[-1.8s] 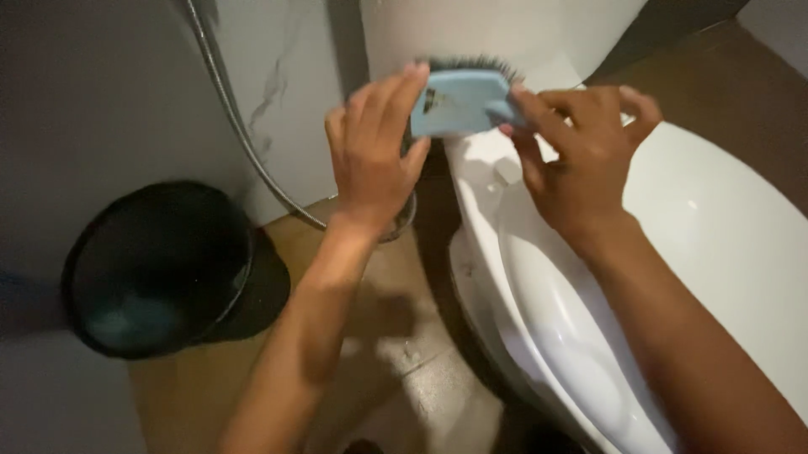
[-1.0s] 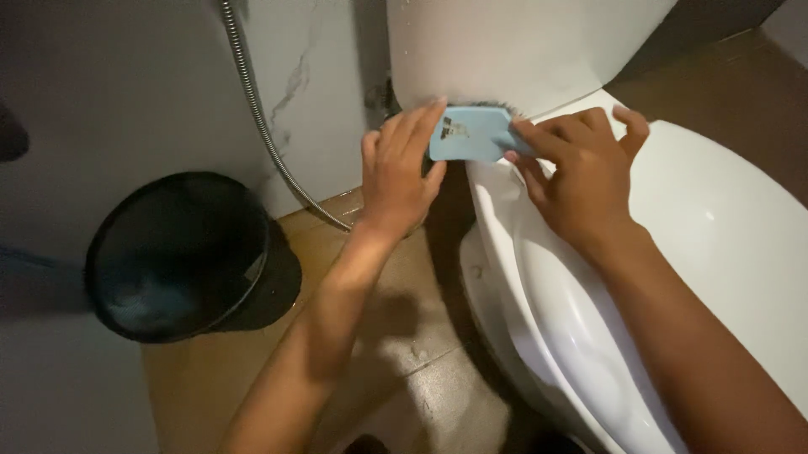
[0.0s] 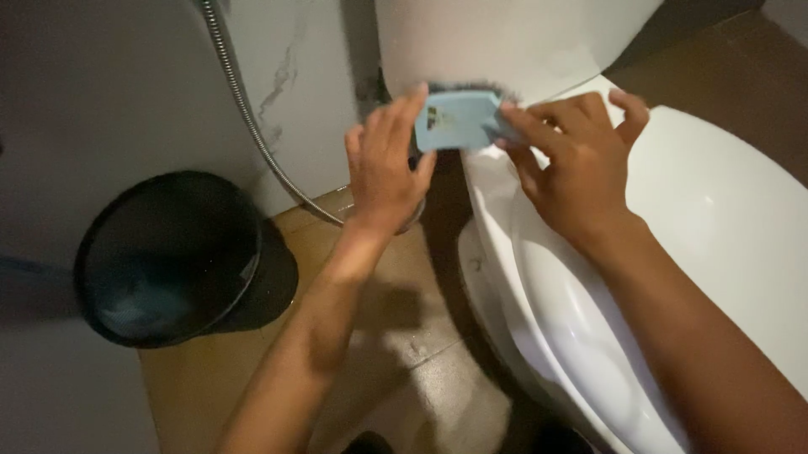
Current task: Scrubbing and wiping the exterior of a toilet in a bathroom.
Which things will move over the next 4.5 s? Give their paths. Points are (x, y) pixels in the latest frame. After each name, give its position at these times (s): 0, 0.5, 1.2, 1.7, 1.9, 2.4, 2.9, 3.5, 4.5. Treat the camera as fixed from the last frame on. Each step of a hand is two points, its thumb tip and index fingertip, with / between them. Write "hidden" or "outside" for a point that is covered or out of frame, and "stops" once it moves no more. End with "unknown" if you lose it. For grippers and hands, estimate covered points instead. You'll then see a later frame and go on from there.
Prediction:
light blue scrub brush: (462, 117) (464, 111) (459, 120) (463, 124) (466, 91) (469, 96) (477, 82) (489, 105) (490, 97)
left hand: (432, 154)/(422, 88) (430, 147)/(422, 81) (423, 144)/(421, 83) (430, 155)/(426, 89) (426, 130)/(421, 59) (431, 132)/(426, 68) (436, 118)/(432, 58) (445, 137)/(453, 82) (453, 130)/(451, 68)
right hand: (501, 146)/(501, 119) (507, 138)/(506, 111) (498, 148)/(498, 117) (505, 149)/(502, 116) (516, 125)/(511, 94) (519, 125)/(516, 94) (527, 116)/(527, 82) (528, 132)/(530, 95) (516, 130)/(520, 77)

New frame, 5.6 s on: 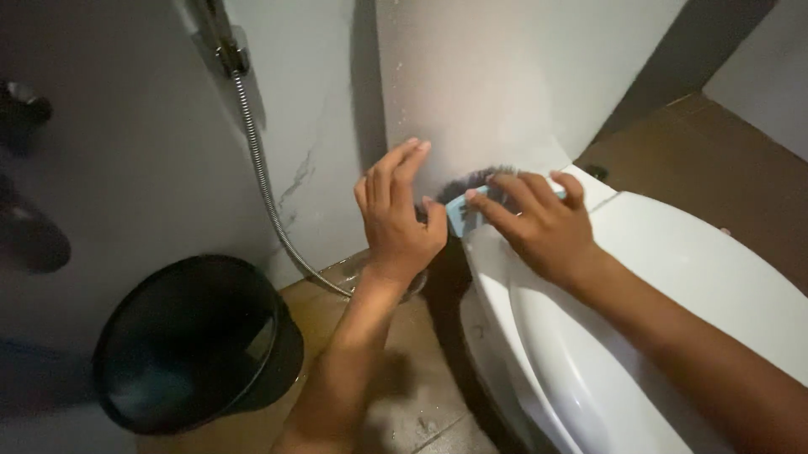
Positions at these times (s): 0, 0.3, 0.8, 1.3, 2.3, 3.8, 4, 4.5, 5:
light blue scrub brush: (482, 204) (527, 93) (514, 145) (494, 204) (537, 117) (513, 173) (548, 96) (530, 129) (507, 178)
left hand: (425, 196)/(422, 145) (424, 203)/(425, 154) (431, 204)/(447, 156) (427, 201)/(443, 152) (433, 207)/(449, 160) (432, 211)/(448, 157) (436, 210)/(452, 155) (446, 206)/(462, 150) (443, 203)/(460, 149)
right hand: (500, 207)/(474, 194) (541, 133)/(543, 93) (529, 161)/(524, 139) (518, 211)/(482, 197) (542, 144)/(538, 99) (528, 173)/(512, 154) (544, 134)/(555, 81) (533, 157)/(537, 112) (520, 183)/(506, 166)

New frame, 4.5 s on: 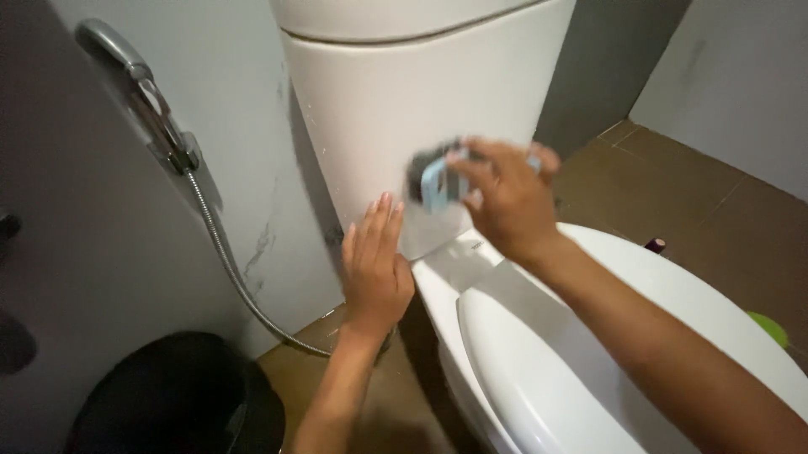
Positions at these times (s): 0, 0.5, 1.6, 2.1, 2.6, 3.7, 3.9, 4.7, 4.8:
light blue scrub brush: (452, 178) (443, 222) (452, 228) (467, 169) (458, 196) (448, 232) (461, 173) (451, 218) (449, 243)
right hand: (463, 200)/(451, 164) (456, 224)/(439, 212) (467, 232)/(448, 218) (482, 190)/(475, 156) (472, 219)/(455, 193) (468, 236)/(444, 219) (473, 197)/(456, 157) (468, 228)/(450, 202) (464, 250)/(441, 229)

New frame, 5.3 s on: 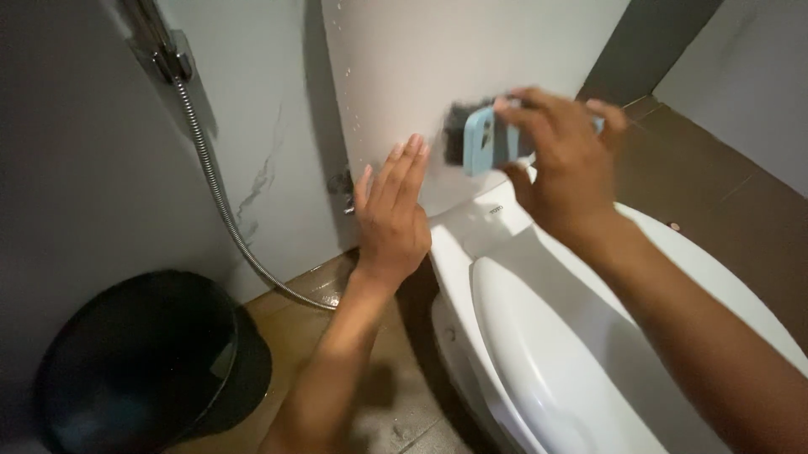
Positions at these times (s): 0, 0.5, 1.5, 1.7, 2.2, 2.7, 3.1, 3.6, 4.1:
light blue scrub brush: (497, 136) (481, 171) (443, 209) (448, 192) (459, 177) (462, 185) (464, 181) (453, 204) (448, 204)
left hand: (405, 203)/(422, 149) (410, 198)/(426, 147) (389, 219)/(385, 181) (389, 222)/(393, 183) (394, 224)/(400, 183) (394, 224)/(403, 182) (400, 223)/(407, 181) (396, 221)/(404, 179) (391, 220)/(398, 178)
right hand: (499, 164)/(500, 108) (491, 195)/(478, 154) (455, 224)/(444, 185) (456, 223)/(450, 175) (459, 214)/(460, 163) (465, 209)/(463, 160) (468, 205)/(469, 156) (460, 226)/(454, 182) (459, 236)/(447, 191)

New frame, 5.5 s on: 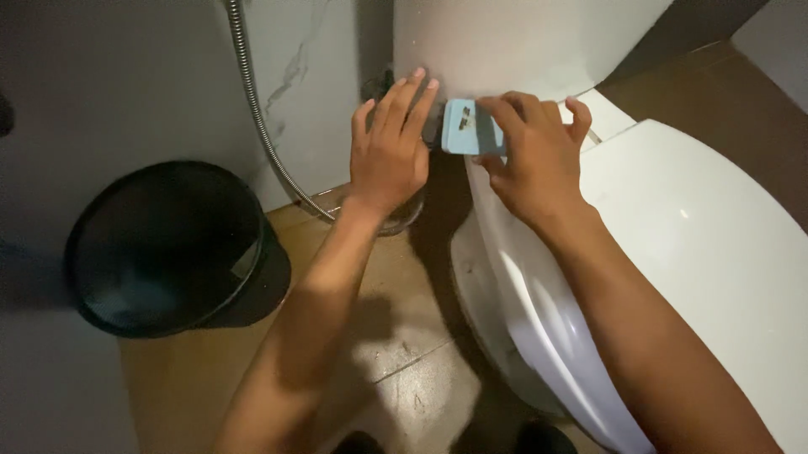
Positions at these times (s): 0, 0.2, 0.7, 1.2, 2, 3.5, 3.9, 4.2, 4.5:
light blue scrub brush: (476, 127) (492, 100) (481, 130) (481, 110) (495, 121) (575, 85) (564, 88) (546, 94) (546, 93)
left hand: (410, 138)/(430, 84) (408, 137)/(426, 83) (408, 136)/(427, 82) (405, 138)/(424, 84) (408, 141)/(426, 88) (517, 81)/(556, 4) (531, 28)/outside outside outside
right hand: (481, 163)/(483, 103) (489, 139)/(502, 72) (489, 161)/(495, 101) (482, 156)/(486, 95) (499, 148)/(509, 87) (557, 124)/(603, 58) (546, 130)/(592, 63) (537, 135)/(566, 66) (541, 133)/(571, 62)

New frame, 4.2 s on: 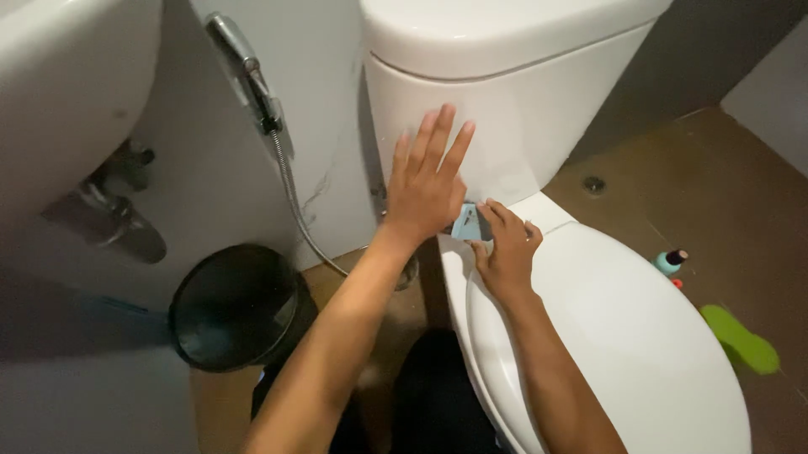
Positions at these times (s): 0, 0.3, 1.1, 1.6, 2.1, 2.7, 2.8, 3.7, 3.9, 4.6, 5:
light blue scrub brush: (472, 222) (471, 222) (548, 141) (528, 125) (530, 121) (515, 138) (500, 163) (524, 127) (503, 175) (521, 144) (514, 166)
right hand: (470, 246)/(481, 208) (472, 246)/(484, 206) (557, 175)/(566, 122) (538, 158)/(542, 94) (539, 156)/(541, 93) (528, 163)/(533, 110) (517, 183)/(509, 137) (538, 152)/(538, 104) (525, 192)/(507, 153) (537, 165)/(526, 128) (533, 190)/(520, 145)

